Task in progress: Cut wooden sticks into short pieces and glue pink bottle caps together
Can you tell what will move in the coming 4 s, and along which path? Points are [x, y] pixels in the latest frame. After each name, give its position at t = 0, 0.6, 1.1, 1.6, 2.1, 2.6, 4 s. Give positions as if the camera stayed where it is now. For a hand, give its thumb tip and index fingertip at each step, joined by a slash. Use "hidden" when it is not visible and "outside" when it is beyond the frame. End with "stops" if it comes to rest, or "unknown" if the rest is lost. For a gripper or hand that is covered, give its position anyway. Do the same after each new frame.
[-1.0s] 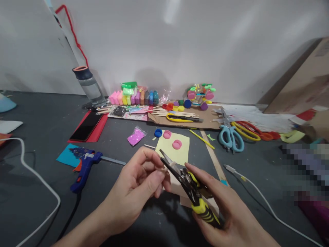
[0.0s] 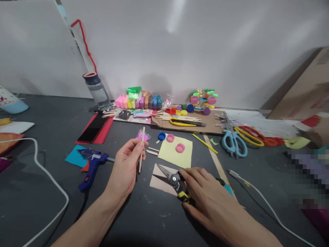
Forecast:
long wooden stick: [142, 150] [149, 157] [158, 166] [161, 166] [161, 163] [162, 162] [171, 163]
short wooden stick piece: [153, 150] [156, 149] [158, 148] [159, 150] [157, 150] [158, 152] [167, 164]
left hand: [146, 141]/[147, 146] [151, 145]/[152, 148] [158, 154]/[162, 150] [160, 156]/[163, 155] [160, 156]/[165, 150] [161, 156]/[166, 154] [167, 161]/[168, 168]
right hand: [188, 200]/[178, 175] [154, 148]/[159, 149] [156, 153]/[161, 158] [158, 155]/[162, 159] [156, 152]/[153, 159] [157, 153]/[156, 163] [173, 161]/[179, 170]

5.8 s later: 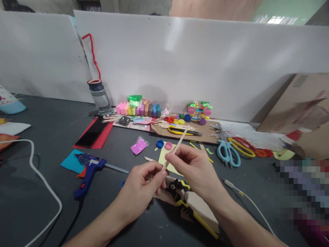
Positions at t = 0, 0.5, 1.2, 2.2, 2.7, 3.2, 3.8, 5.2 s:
yellow and black snips: [184, 198] [184, 198] [184, 195] [201, 190] [201, 189] [200, 190] [200, 190] [193, 194]
long wooden stick: [174, 151] [169, 147] [169, 139] [178, 149] [179, 152] [179, 152] [178, 152] [181, 161]
left hand: [168, 169]/[165, 184] [166, 164]/[166, 177] [162, 165]/[162, 178] [166, 174]/[160, 189] [168, 177]/[159, 190] [168, 175]/[157, 190] [168, 176]/[158, 191] [156, 169]/[165, 180]
right hand: [165, 154]/[170, 165] [179, 175]/[178, 172] [200, 212]/[185, 183] [224, 215]/[196, 179] [220, 212]/[195, 180] [217, 211]/[193, 179] [213, 209]/[193, 181] [202, 216]/[183, 191]

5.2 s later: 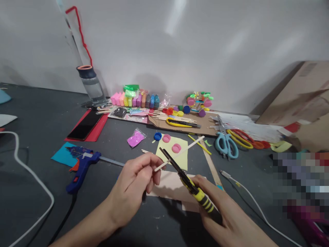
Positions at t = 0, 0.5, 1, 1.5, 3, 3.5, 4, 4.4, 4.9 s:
yellow and black snips: [192, 187] [187, 186] [183, 184] [182, 188] stops
left hand: [153, 162]/[162, 173] [158, 165]/[152, 184] [159, 165]/[160, 176] [154, 164]/[155, 182] [159, 169]/[159, 190] [160, 165]/[162, 182] [160, 170]/[161, 180] [157, 170]/[160, 185] [163, 170]/[165, 184]
right hand: [200, 209]/[182, 183] [196, 205]/[179, 177] [189, 197]/[175, 179] [187, 200]/[172, 180] [184, 202]/[171, 184] [182, 198]/[170, 179] [184, 200]/[172, 180] [182, 195]/[172, 175] [183, 198]/[172, 180]

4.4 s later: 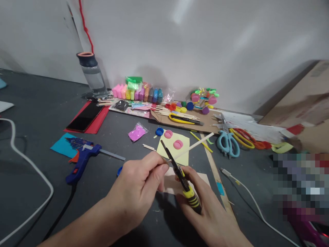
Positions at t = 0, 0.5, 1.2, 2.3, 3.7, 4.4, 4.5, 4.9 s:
long wooden stick: [189, 149] [189, 151] [190, 150] [187, 151] [195, 154] [196, 153] [196, 154] [197, 152]
left hand: [161, 165]/[164, 180] [167, 165]/[169, 179] [164, 163]/[162, 182] [166, 166]/[163, 182] [168, 167]/[169, 182] [170, 164]/[169, 181] [170, 165]/[170, 181] [168, 159]/[166, 175]
right hand: [185, 191]/[175, 171] [185, 194]/[175, 176] [185, 192]/[176, 171] [185, 193]/[174, 175] [190, 197]/[177, 175] [187, 193]/[177, 172] [189, 194]/[178, 174] [189, 191]/[185, 169]

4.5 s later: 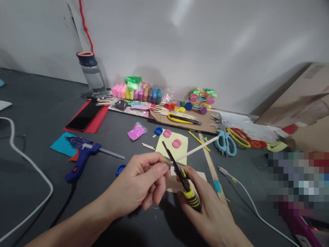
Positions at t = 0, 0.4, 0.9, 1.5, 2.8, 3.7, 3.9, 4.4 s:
yellow and black snips: [186, 184] [188, 181] [185, 191] [186, 197] [186, 194] [198, 183] stops
long wooden stick: [193, 151] [194, 148] [195, 152] [174, 168] [185, 166] stops
short wooden stick piece: hidden hidden hidden hidden [167, 159] [165, 168] [165, 168] [171, 170]
left hand: [169, 163]/[169, 178] [166, 156]/[165, 172] [163, 160]/[167, 168] [169, 168]/[164, 178] [171, 158]/[173, 161] [173, 169]/[176, 172] [172, 169]/[176, 174] [173, 168]/[178, 179]
right hand: [187, 191]/[176, 171] [187, 188]/[183, 167] [193, 196]/[189, 181] [179, 169]/[176, 177] [197, 209]/[191, 183] [202, 193]/[194, 164] [201, 192]/[195, 163] [204, 191]/[196, 173]

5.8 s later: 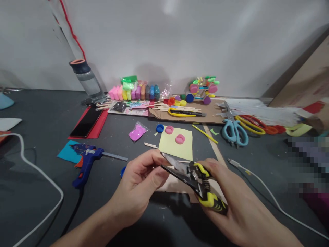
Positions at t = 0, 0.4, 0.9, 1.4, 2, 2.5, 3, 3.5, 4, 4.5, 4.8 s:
yellow and black snips: [199, 183] [199, 182] [207, 180] [204, 183] [205, 176] [199, 181] [200, 180] [201, 180] [202, 183] stops
short wooden stick piece: [168, 167] [168, 167] [171, 167] [171, 170] [159, 158] [165, 164] [168, 166] [171, 165] [170, 166] [171, 167] [173, 172]
left hand: [171, 164]/[168, 173] [171, 164]/[170, 174] [172, 164]/[171, 174] [172, 167]/[179, 182] [159, 151]/[162, 157] [168, 163]/[163, 166] [171, 162]/[165, 165] [173, 160]/[165, 165] [175, 164]/[167, 166] [173, 164]/[166, 168] [174, 162]/[166, 170]
right hand: [203, 193]/[193, 173] [206, 190]/[198, 176] [207, 190]/[200, 177] [209, 189]/[205, 183] [202, 185]/[199, 170] [202, 186]/[199, 172] [201, 186]/[198, 172] [210, 185]/[205, 180] [203, 189]/[196, 174] [202, 189]/[196, 173] [208, 189]/[205, 184]

